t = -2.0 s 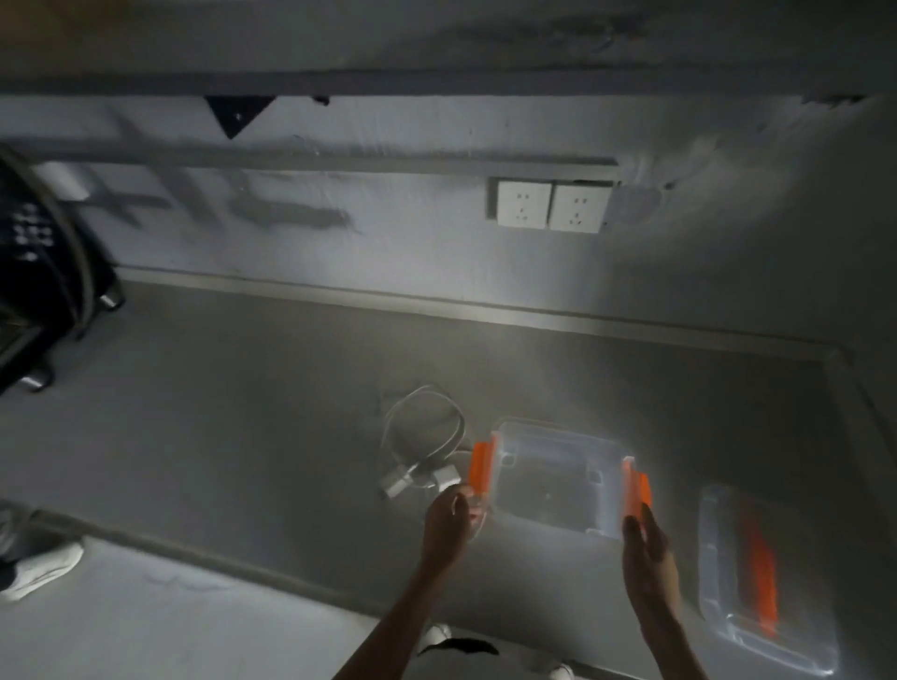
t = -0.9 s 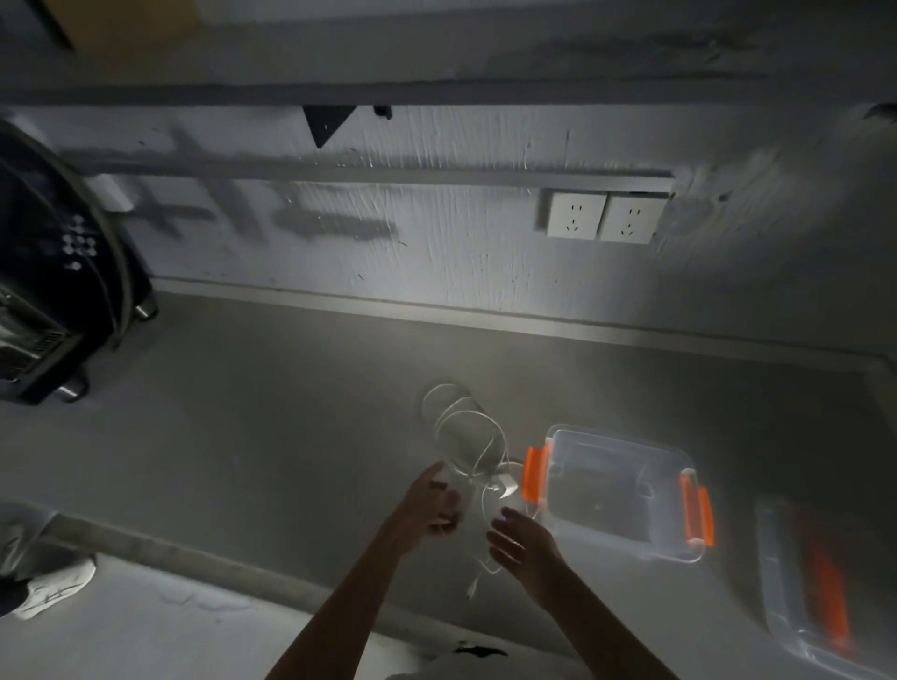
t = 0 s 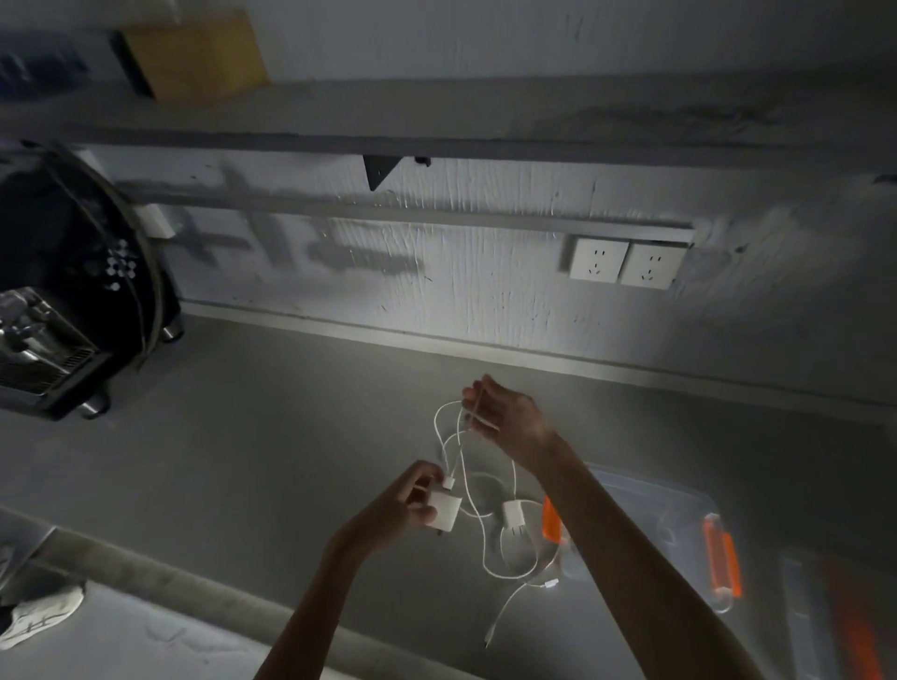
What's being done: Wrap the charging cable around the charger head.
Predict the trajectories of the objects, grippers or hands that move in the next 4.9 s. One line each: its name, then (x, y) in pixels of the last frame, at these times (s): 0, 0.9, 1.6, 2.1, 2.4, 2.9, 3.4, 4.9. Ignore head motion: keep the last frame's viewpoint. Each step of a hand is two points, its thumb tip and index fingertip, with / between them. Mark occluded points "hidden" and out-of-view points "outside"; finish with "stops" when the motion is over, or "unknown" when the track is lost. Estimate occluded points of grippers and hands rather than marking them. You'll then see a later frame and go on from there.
white charger with cable: (443, 509) (464, 387) (354, 261) (442, 437) (472, 456) (473, 370) (431, 369) (481, 385)
left hand: (432, 517)/(443, 487) (485, 351)/(496, 368) (378, 150)/(388, 225) (450, 396)/(451, 404) (495, 437)/(491, 438) (480, 369)/(500, 348) (433, 358)/(425, 355) (480, 389)/(489, 395)
right hand: (481, 382)/(474, 390) (472, 338)/(460, 366) (471, 451)/(473, 458) (496, 386)/(477, 388) (500, 408)/(522, 369) (488, 406)/(487, 416) (470, 472)/(467, 467) (587, 335)/(572, 338)

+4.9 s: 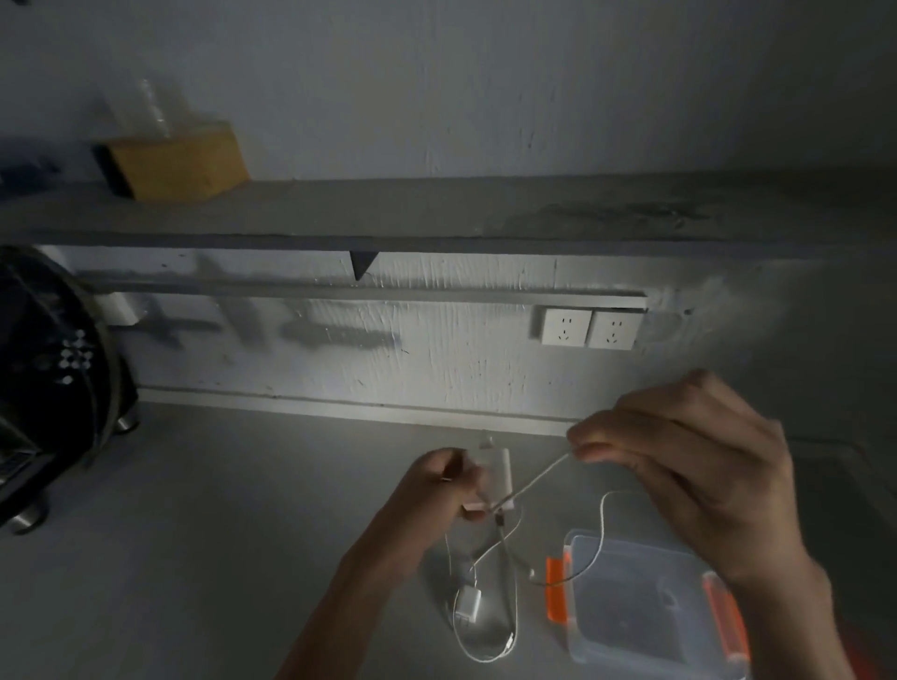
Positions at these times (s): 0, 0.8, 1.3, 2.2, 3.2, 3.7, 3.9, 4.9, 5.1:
white charger with cable: (492, 477) (461, 458) (520, 496) (523, 494) (515, 468) (536, 507) (478, 453) (519, 478) (533, 492)
left hand: (480, 472)/(490, 478) (457, 460)/(463, 464) (502, 487)/(522, 457) (506, 497)/(507, 493) (496, 464)/(497, 457) (523, 509)/(532, 473) (469, 485)/(476, 449) (516, 478)/(509, 460) (532, 494)/(528, 472)
right hand: (595, 428)/(578, 429) (482, 593)/(465, 576) (540, 412)/(533, 409) (582, 513)/(568, 503) (552, 560)/(542, 546) (532, 482)/(525, 512) (498, 532)/(478, 507) (563, 507)/(548, 486) (560, 511)/(547, 487)

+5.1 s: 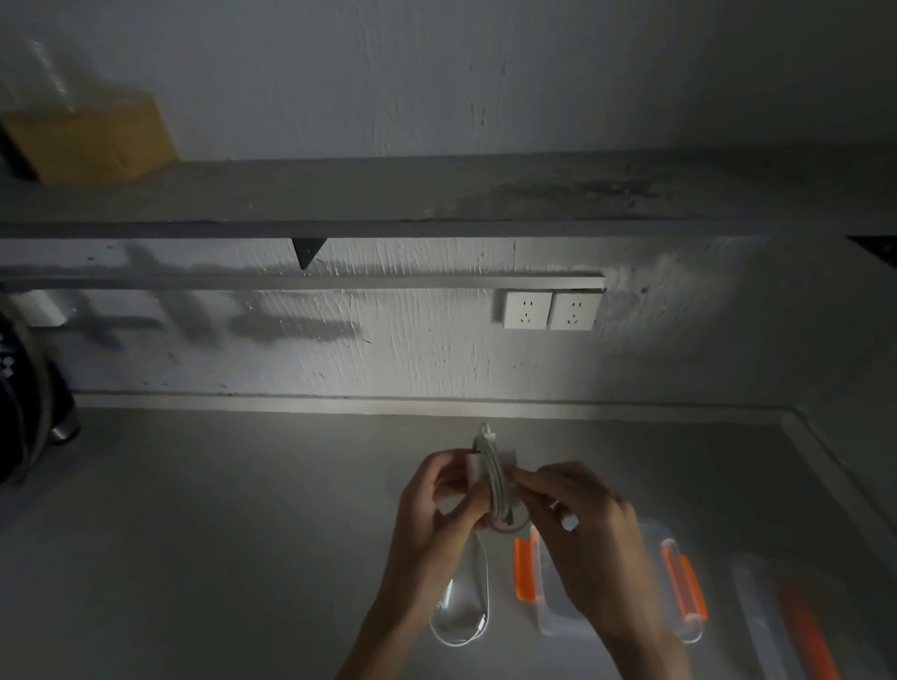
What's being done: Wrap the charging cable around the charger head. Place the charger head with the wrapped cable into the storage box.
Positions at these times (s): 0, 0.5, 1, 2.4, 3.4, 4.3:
white charger with cable: (493, 482) (510, 481) (476, 470) (506, 485) (600, 556) (563, 570)
clear storage box with orange latches: (611, 579) (611, 579) (611, 579) (611, 579) (645, 558) (617, 562)
left hand: (493, 484)/(487, 462) (512, 483)/(506, 467) (484, 462)/(487, 479) (480, 484)/(497, 487) (577, 543)/(569, 533) (570, 561)/(539, 533)
right hand: (521, 499)/(507, 476) (522, 479)/(516, 440) (487, 454)/(478, 463) (529, 452)/(510, 435) (616, 563)/(611, 554) (575, 572)/(588, 563)

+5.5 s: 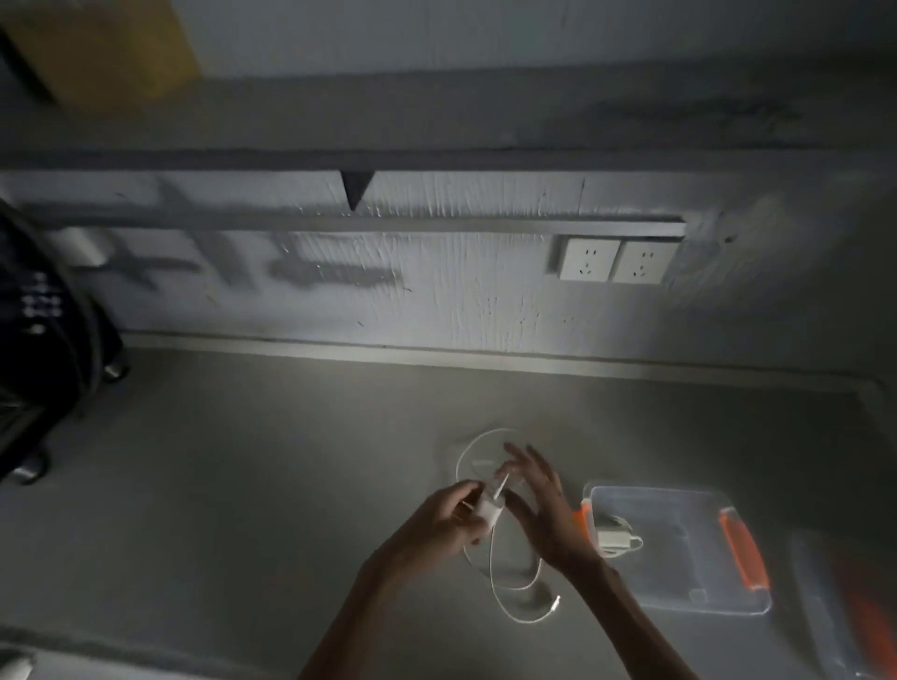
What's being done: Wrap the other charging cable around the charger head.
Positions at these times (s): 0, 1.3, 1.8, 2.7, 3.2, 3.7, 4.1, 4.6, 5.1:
white charger with cable: (486, 512) (630, 475) (574, 478) (624, 496) (610, 464) (606, 480) (599, 451) (617, 483) (587, 414)
left hand: (487, 527)/(502, 504) (646, 473)/(633, 489) (591, 460)/(598, 479) (612, 517)/(634, 464) (625, 508)/(641, 452) (594, 485)/(600, 457) (606, 486)/(630, 455) (609, 480)/(628, 465) (589, 444)/(627, 427)
right hand: (504, 493)/(495, 470) (667, 585)/(647, 570) (647, 597)/(608, 551) (669, 459)/(643, 447) (616, 466)/(590, 498) (682, 490)/(667, 484) (601, 479)/(588, 510) (697, 474)/(673, 457) (631, 470)/(609, 479)

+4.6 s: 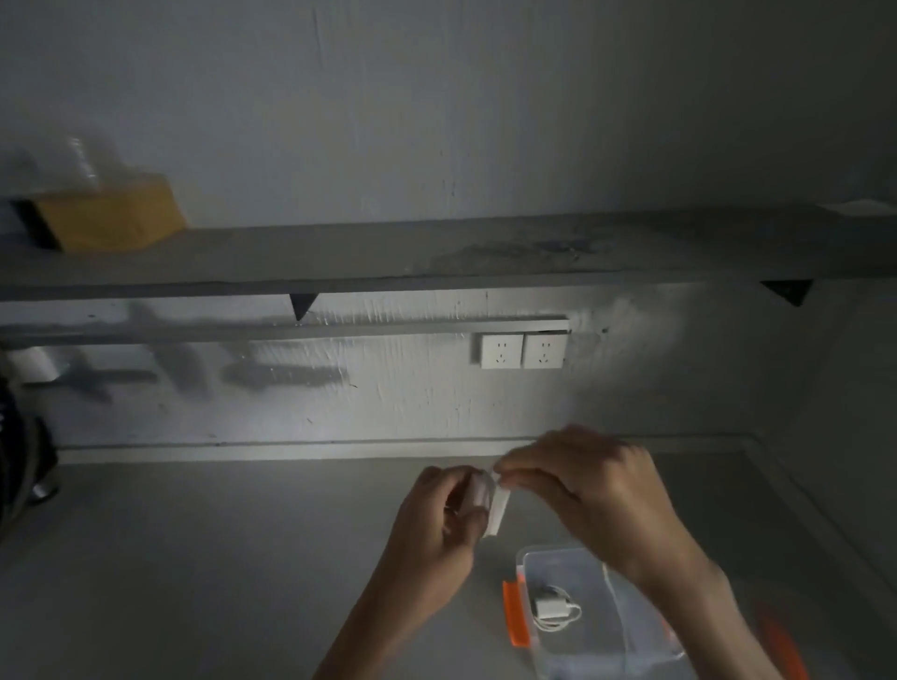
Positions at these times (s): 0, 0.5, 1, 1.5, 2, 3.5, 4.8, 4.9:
white charger with cable: (486, 503) (468, 457) (437, 425) (524, 512) (504, 525) (513, 494) (480, 451) (486, 470)
left hand: (480, 501)/(493, 489) (452, 466)/(474, 451) (431, 436)/(443, 424) (503, 527)/(516, 498) (487, 530)/(505, 494) (497, 501)/(517, 490) (478, 467)/(496, 463) (483, 483)/(502, 481)
right hand: (507, 471)/(500, 466) (504, 498)/(489, 507) (478, 597)/(467, 595) (557, 421)/(549, 415) (501, 471)/(497, 490) (544, 421)/(538, 423) (520, 536)/(519, 542) (522, 528)/(519, 537)

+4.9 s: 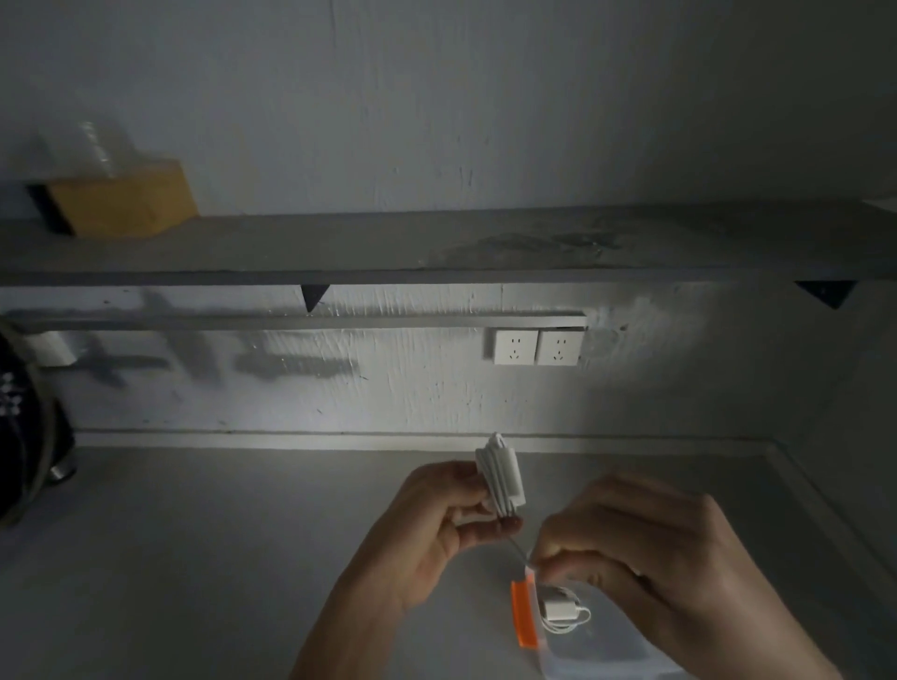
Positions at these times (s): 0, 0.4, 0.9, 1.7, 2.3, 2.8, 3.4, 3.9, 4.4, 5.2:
white charger with cable: (500, 477) (525, 514) (465, 472) (493, 513) (502, 557) (471, 530) (481, 533) (478, 567) (490, 616) (704, 645)
left hand: (496, 489)/(516, 486) (518, 528)/(529, 517) (456, 488)/(469, 473) (480, 536)/(504, 508) (487, 578)/(505, 546) (469, 543)/(486, 532) (468, 567)/(496, 519) (486, 535)/(482, 525) (496, 590)/(508, 574) (707, 618)/(712, 588)
right hand: (539, 544)/(536, 555) (536, 456)/(524, 460) (471, 604)/(454, 590) (503, 532)/(493, 567) (522, 509)/(519, 518) (507, 562)/(506, 563) (498, 538)/(471, 519) (513, 570)/(488, 532) (522, 616)/(516, 598) (737, 655)/(711, 654)

